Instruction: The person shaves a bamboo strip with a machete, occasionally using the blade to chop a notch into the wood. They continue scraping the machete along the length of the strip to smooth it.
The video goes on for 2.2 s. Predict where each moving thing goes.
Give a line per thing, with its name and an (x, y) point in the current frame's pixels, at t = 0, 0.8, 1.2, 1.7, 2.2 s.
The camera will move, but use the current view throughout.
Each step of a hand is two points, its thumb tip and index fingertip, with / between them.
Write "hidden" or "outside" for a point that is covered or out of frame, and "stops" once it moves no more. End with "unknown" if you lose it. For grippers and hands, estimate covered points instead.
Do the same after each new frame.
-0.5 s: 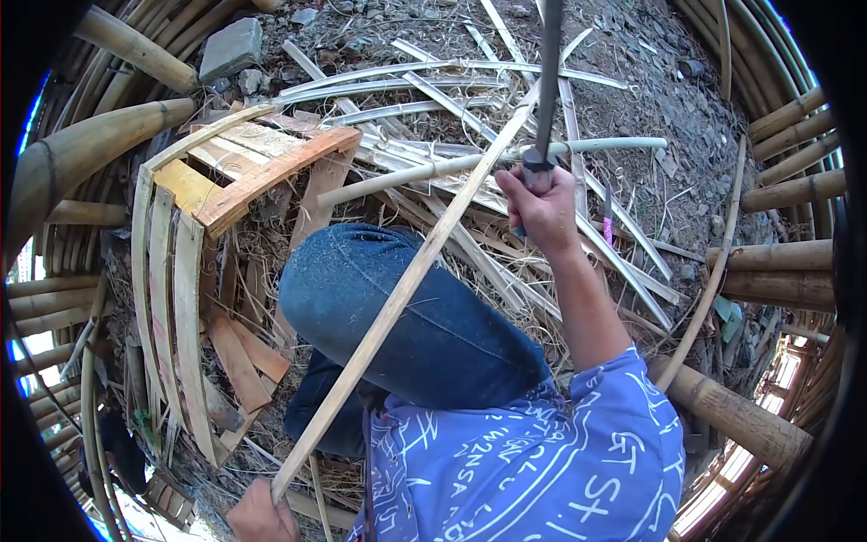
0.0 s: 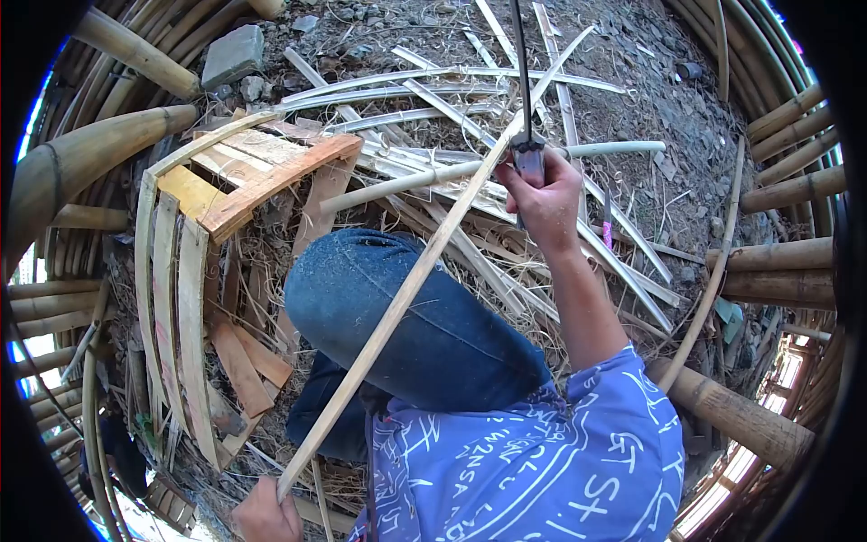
long bamboo strip: (431, 253) (425, 256) (424, 237) (429, 196) (444, 197)
machete with dark blade: (526, 102) (560, 151) (592, 90) (476, 100) (462, 174)
left hand: (283, 492)/(273, 474) (295, 486)/(280, 469) (321, 444)/(311, 455) (334, 421)/(328, 429) (340, 422)/(331, 431)
right hand: (497, 160)/(507, 157) (534, 226)/(540, 222) (533, 215)/(549, 216) (494, 256)/(499, 235) (488, 239)/(504, 230)

